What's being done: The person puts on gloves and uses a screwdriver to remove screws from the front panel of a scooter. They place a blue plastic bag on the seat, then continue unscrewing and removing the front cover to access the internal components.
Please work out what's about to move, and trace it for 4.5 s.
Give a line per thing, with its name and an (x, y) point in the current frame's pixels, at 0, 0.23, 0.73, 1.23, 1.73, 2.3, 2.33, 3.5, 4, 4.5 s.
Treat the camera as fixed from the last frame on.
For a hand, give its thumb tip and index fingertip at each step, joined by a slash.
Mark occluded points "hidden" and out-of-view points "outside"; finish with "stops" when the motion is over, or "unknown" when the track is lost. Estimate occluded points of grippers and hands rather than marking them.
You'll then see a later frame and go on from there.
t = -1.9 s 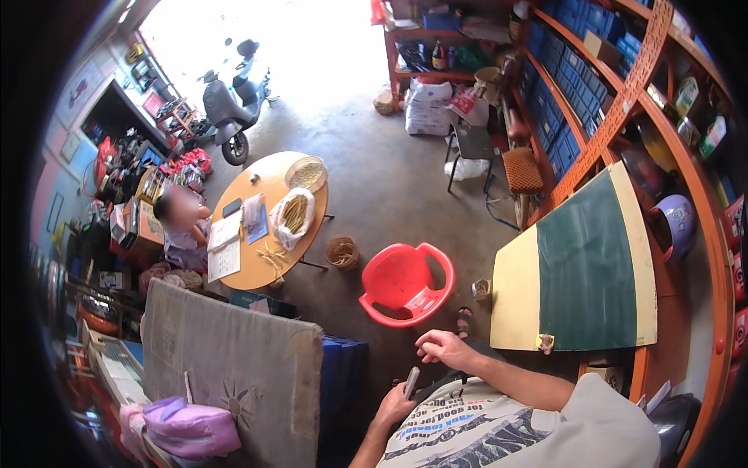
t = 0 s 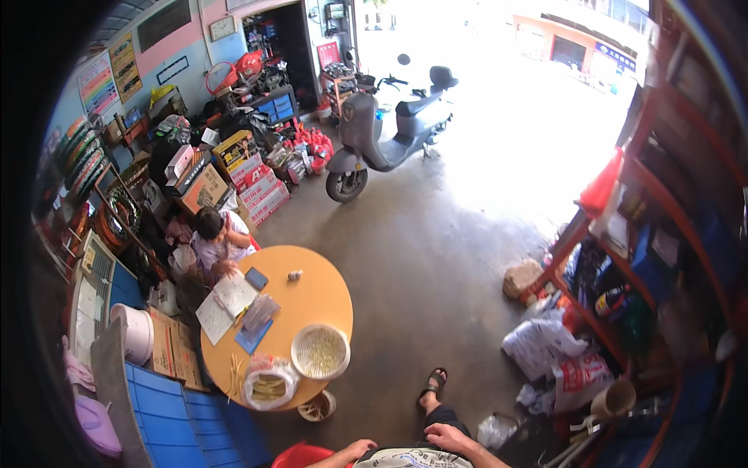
left hand: (376, 452)/(379, 446) (346, 393)/(349, 392) (364, 296)/(362, 300) (353, 250)/(357, 253) (310, 200)/(310, 201) (270, 168)/(272, 169) (269, 167)/(271, 168) (349, 102)/(349, 104) (350, 117)/(351, 120) (340, 84)/(341, 87)
right hand: (427, 437)/(426, 431) (398, 356)/(394, 354) (433, 269)/(431, 270) (441, 224)/(439, 227) (373, 165)/(374, 167) (320, 146)/(320, 148) (318, 143)/(318, 146) (329, 110)/(331, 113) (318, 113)/(319, 117) (316, 127)/(317, 131)

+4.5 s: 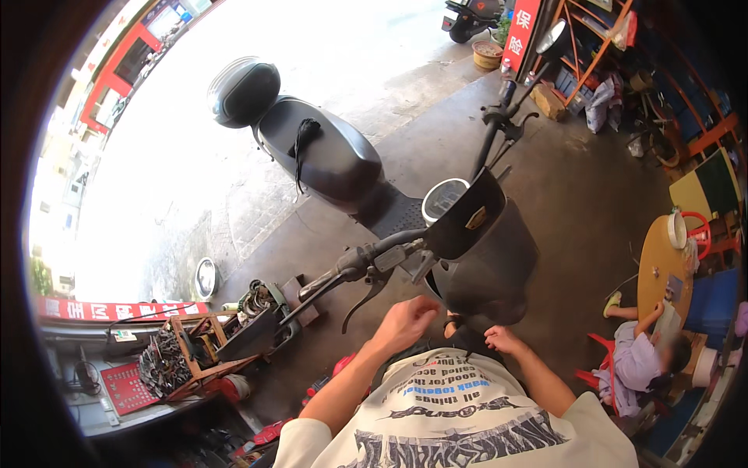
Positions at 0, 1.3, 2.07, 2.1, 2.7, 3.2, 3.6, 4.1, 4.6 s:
left hand: (432, 312)/(435, 306) (336, 230)/(330, 221) (341, 352)/(341, 346) (340, 353)/(340, 348) (294, 354)/(297, 349) (232, 396)/(230, 393) outside outside outside
right hand: (486, 340)/(484, 335) (476, 335)/(474, 336) (481, 321)/(481, 324) (479, 319)/(478, 322) (382, 294)/(386, 293) (317, 302)/(323, 298) (287, 308)/(294, 302) (246, 306)/(251, 308) (265, 309)/(268, 309)

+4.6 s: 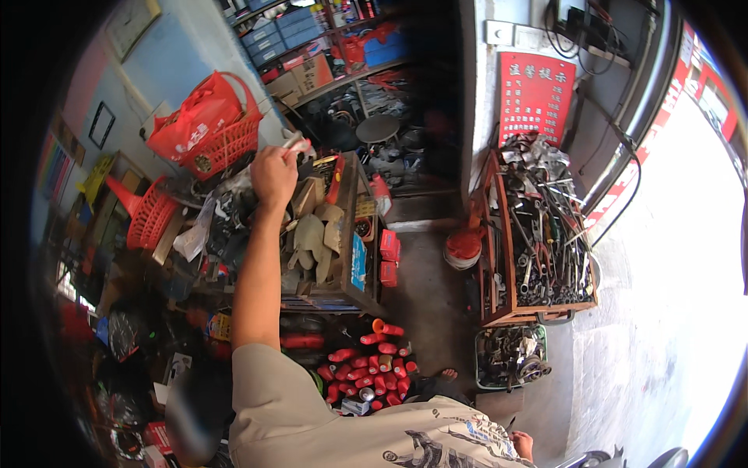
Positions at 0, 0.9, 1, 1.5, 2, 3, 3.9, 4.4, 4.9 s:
left hand: (293, 152)/(287, 153) (528, 419)/(535, 416) (531, 432)/(541, 424) (532, 460)/(537, 457) outside (561, 453)/(557, 460) (556, 454)/(546, 456) (530, 453)/(517, 453) (507, 454)/(496, 451)
right hand: (515, 435)/(513, 432) (538, 441)/(534, 437) (536, 449)/(534, 445) (535, 463)/(535, 460) outside/(528, 467) (541, 466)/outside outside (525, 458)/(524, 459) (514, 463)/(517, 460)

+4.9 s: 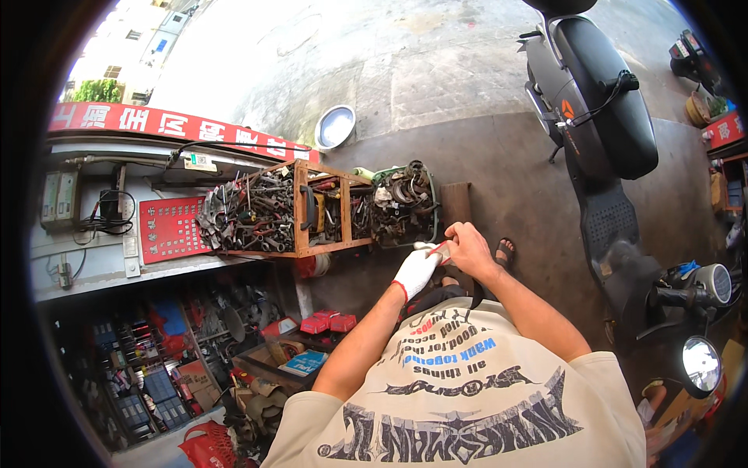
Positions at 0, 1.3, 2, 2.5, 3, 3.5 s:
left hand: (440, 253)/(442, 261) (484, 252)/(474, 249) (479, 239)/(484, 238) (375, 176)/(410, 157) (448, 150)/(466, 148) (428, 248)/(427, 255)
right hand: (454, 241)/(451, 236) (444, 223)/(452, 202) (486, 147)/(446, 142) (436, 217)/(416, 228) (458, 293)/(454, 294) (672, 296)/(670, 273)

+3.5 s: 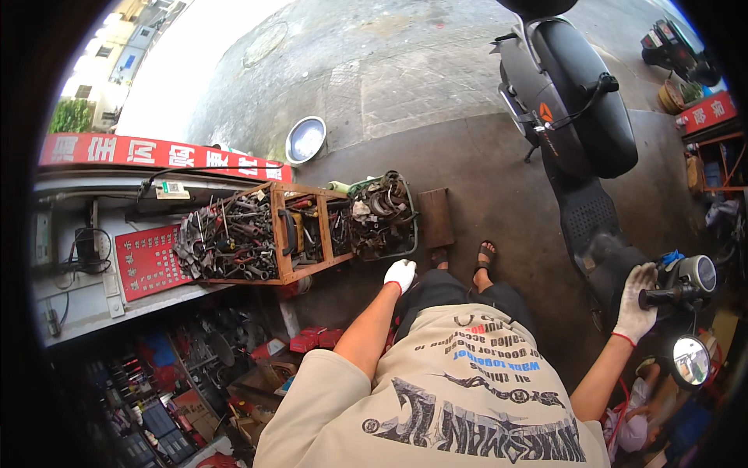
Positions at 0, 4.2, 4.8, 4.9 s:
yellow T-handle screwdriver: hidden (320, 252) (363, 227) (374, 218)
small wooden stool: (436, 218) (436, 218) (486, 203) (491, 202)
left hand: (413, 263)/(413, 270) (325, 247)/(319, 250) (374, 235)/(367, 232) (383, 218)/(377, 214)
right hand: (659, 289)/(656, 268) (498, 176)/(500, 167) (484, 204)/(488, 203) (494, 196)/(500, 195)

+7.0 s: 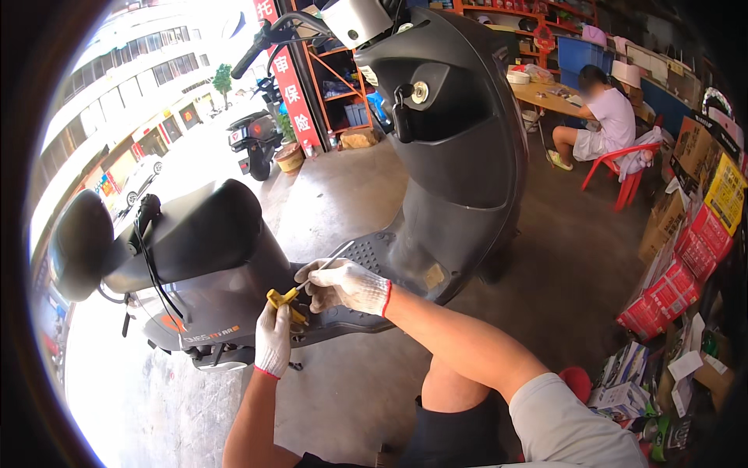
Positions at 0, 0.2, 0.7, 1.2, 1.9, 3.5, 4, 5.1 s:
yellow T-handle screwdriver: (292, 294) (309, 275) (334, 184) (340, 171) (348, 162) (363, 156) stops
left hand: (285, 302)/(293, 296) (303, 285)/(311, 282) (330, 187)/(339, 200) (334, 177)/(338, 181) (339, 175)/(333, 163) (335, 153)/(348, 169) (343, 189)/(330, 164) (334, 154)/(344, 166)
right hand: (315, 273)/(305, 279) (326, 250)/(320, 258) (356, 160)/(349, 171) (358, 148)/(349, 157) (368, 141)/(359, 150) (384, 136)/(378, 141) (383, 136)/(378, 142) (371, 137)/(366, 147)

